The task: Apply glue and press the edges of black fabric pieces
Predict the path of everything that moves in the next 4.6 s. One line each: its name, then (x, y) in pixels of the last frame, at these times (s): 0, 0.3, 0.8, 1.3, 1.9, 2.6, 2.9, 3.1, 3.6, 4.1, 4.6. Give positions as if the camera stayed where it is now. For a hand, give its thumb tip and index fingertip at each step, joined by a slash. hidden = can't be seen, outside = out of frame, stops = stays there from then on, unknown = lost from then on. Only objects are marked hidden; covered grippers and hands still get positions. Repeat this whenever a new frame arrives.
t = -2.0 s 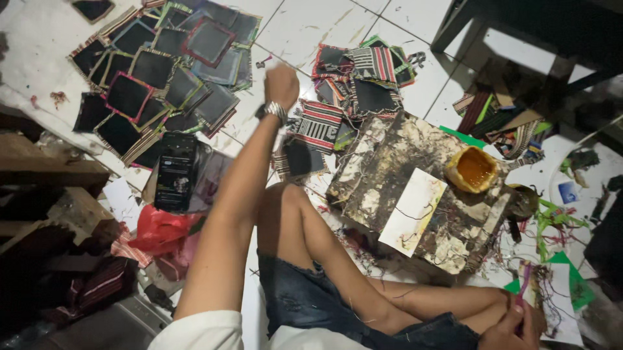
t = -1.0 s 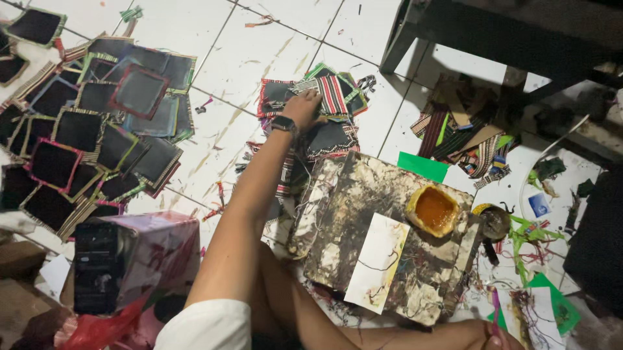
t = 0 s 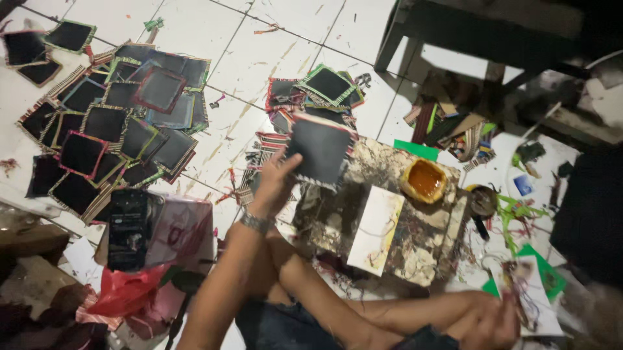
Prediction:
black fabric square with red striped woven backing: (319, 151) (379, 243) (382, 296) (374, 308) (372, 312) (352, 273) (354, 277) (353, 277) (330, 258) (338, 252) (368, 255)
pink toothbrush: hidden (425, 256) (433, 288) (426, 292) (423, 293) (406, 279) (413, 277) (414, 279) (421, 274) (417, 266) (417, 266)
left hand: (304, 154)/(298, 142) (355, 244)/(349, 223) (324, 231)/(329, 228) (340, 254)/(347, 256) (340, 279)/(337, 249) (340, 265)/(334, 251) (341, 269)/(336, 258) (341, 268)/(335, 259) (330, 262)/(315, 245) (339, 256)/(320, 240) (353, 257)/(343, 245)

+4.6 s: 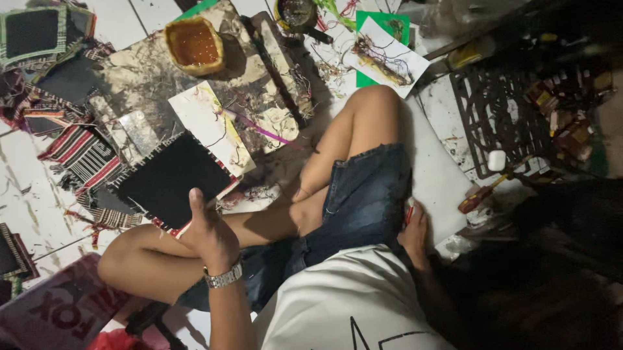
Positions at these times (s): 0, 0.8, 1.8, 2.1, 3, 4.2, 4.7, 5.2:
black fabric square with red striped woven backing: (176, 183) (171, 189) (172, 206) (139, 214) (175, 177) (194, 147) stops
pink toothbrush: (261, 130) (261, 130) (261, 130) (261, 130) (250, 133) (317, 86) (213, 54) (258, 113)
red and white handled scissors: (410, 212) (283, 239) (265, 237) (353, 206) (383, 226) stops
left hand: (198, 187)/(181, 186) (198, 199)/(174, 200) (194, 207)/(164, 212) (142, 224)/(125, 221) (164, 189)/(159, 182) (191, 148)/(174, 136) (208, 142)/(200, 129) (204, 145)/(197, 131)
right hand: (406, 226)/(419, 205) (285, 228)/(276, 226) (262, 228)/(259, 224) (348, 187)/(354, 177) (256, 153)/(251, 137) (315, 108)/(313, 100) (231, 65)/(219, 57) (272, 118)/(261, 113)

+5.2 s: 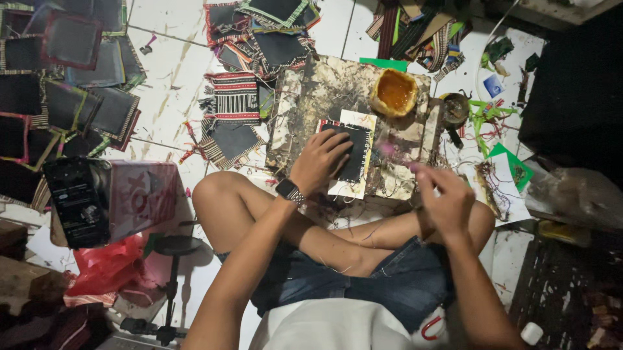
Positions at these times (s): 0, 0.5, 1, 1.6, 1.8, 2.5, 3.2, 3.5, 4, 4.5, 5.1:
black fabric square with red striped woven backing: (344, 152) (344, 152) (344, 152) (344, 152) (344, 152) (344, 152) (343, 153) (329, 142) (340, 150) stops
pink toothbrush: (407, 163) (390, 140) (386, 175) (388, 146) (377, 198) (374, 214) (505, 247) (484, 243) (455, 208) (414, 99) (387, 172)
left hand: (348, 155)/(352, 143) (348, 154)/(353, 143) (347, 154)/(353, 144) (347, 154)/(351, 144) (347, 153)/(352, 144) (347, 155)/(353, 142) (351, 141)/(340, 136) (314, 144)/(303, 140) (329, 152)/(312, 153) (359, 167)/(362, 156) (346, 162)/(351, 156)
right hand: (420, 176)/(417, 167) (403, 153)/(399, 145) (399, 189)/(397, 181) (402, 158)/(398, 154) (394, 203)/(391, 198) (389, 221)/(386, 217) (499, 266)/(504, 253) (482, 258)/(484, 247) (452, 225)/(459, 214) (427, 116)/(422, 105) (400, 181)/(399, 176)

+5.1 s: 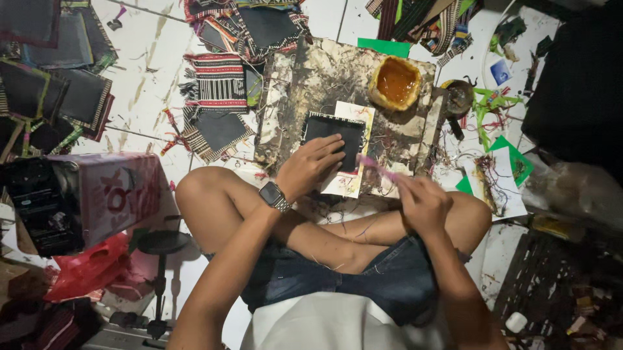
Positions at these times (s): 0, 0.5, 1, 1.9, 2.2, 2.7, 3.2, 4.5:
pink toothbrush: (384, 172) (375, 198) (383, 161) (417, 117) (461, 102) (391, 196) (377, 189) (433, 211)
left hand: (341, 161)/(346, 155) (341, 161)/(345, 156) (341, 162)/(345, 157) (341, 164)/(346, 157) (341, 164)/(347, 158) (340, 163)/(346, 157) (340, 163)/(345, 157) (318, 154)/(300, 137)
right hand: (397, 180)/(396, 176) (391, 201)/(387, 197) (397, 171)/(393, 166) (431, 133)/(429, 125) (460, 131)/(456, 114) (405, 203)/(402, 197) (395, 197)/(391, 192) (437, 223)/(438, 214)

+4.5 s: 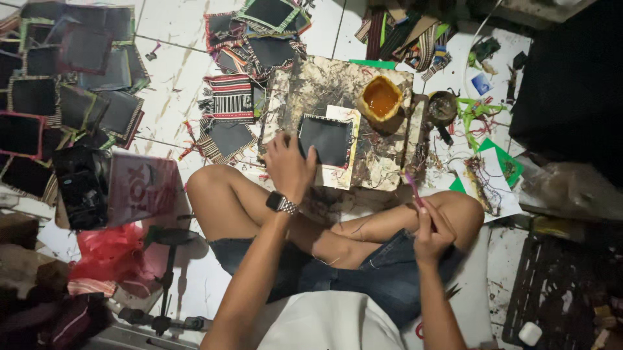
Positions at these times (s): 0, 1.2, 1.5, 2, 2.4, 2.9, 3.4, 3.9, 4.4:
black fabric square with red striped woven backing: (324, 141) (324, 141) (324, 141) (324, 141) (326, 139) (305, 117) (321, 137) (325, 139) (325, 139)
pink toothbrush: (417, 196) (427, 202) (426, 202) (427, 203) (427, 202) (423, 203) (420, 202) (417, 200) (399, 108)
left hand: (310, 149)/(295, 134) (309, 127)/(297, 129) (310, 130)/(295, 125) (300, 125)/(301, 129) (314, 125)/(305, 132) (291, 115)/(277, 115) (306, 144)/(303, 147) (306, 156)/(286, 153) (339, 157)/(344, 142)
right hand: (421, 208)/(421, 199) (431, 216)/(432, 207) (432, 216)/(432, 207) (431, 217)/(431, 207) (431, 217)/(431, 208) (428, 216)/(427, 207) (424, 215)/(425, 206) (421, 213)/(423, 203) (412, 124)/(409, 115)

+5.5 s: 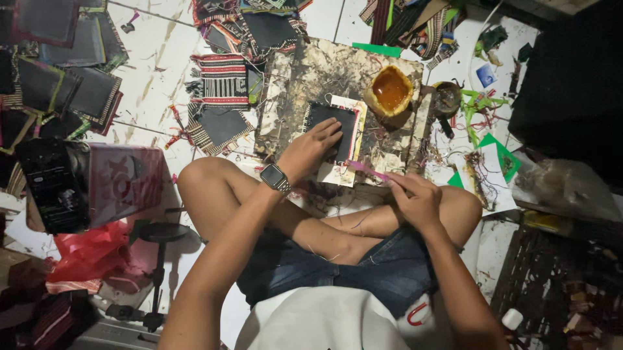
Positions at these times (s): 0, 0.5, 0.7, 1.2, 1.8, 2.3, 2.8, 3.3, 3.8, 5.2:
pink toothbrush: (374, 174) (376, 141) (368, 181) (378, 141) (379, 142) (376, 139) (388, 158) (376, 140) (373, 166) (403, 166)
right hand: (388, 182)/(386, 174) (389, 153)/(384, 148) (384, 184)/(382, 181) (391, 154)/(386, 146) (393, 151)/(389, 146) (392, 150)/(388, 144) (399, 165)/(400, 164) (392, 148)/(388, 141) (391, 173)/(388, 169) (416, 183)/(411, 173)

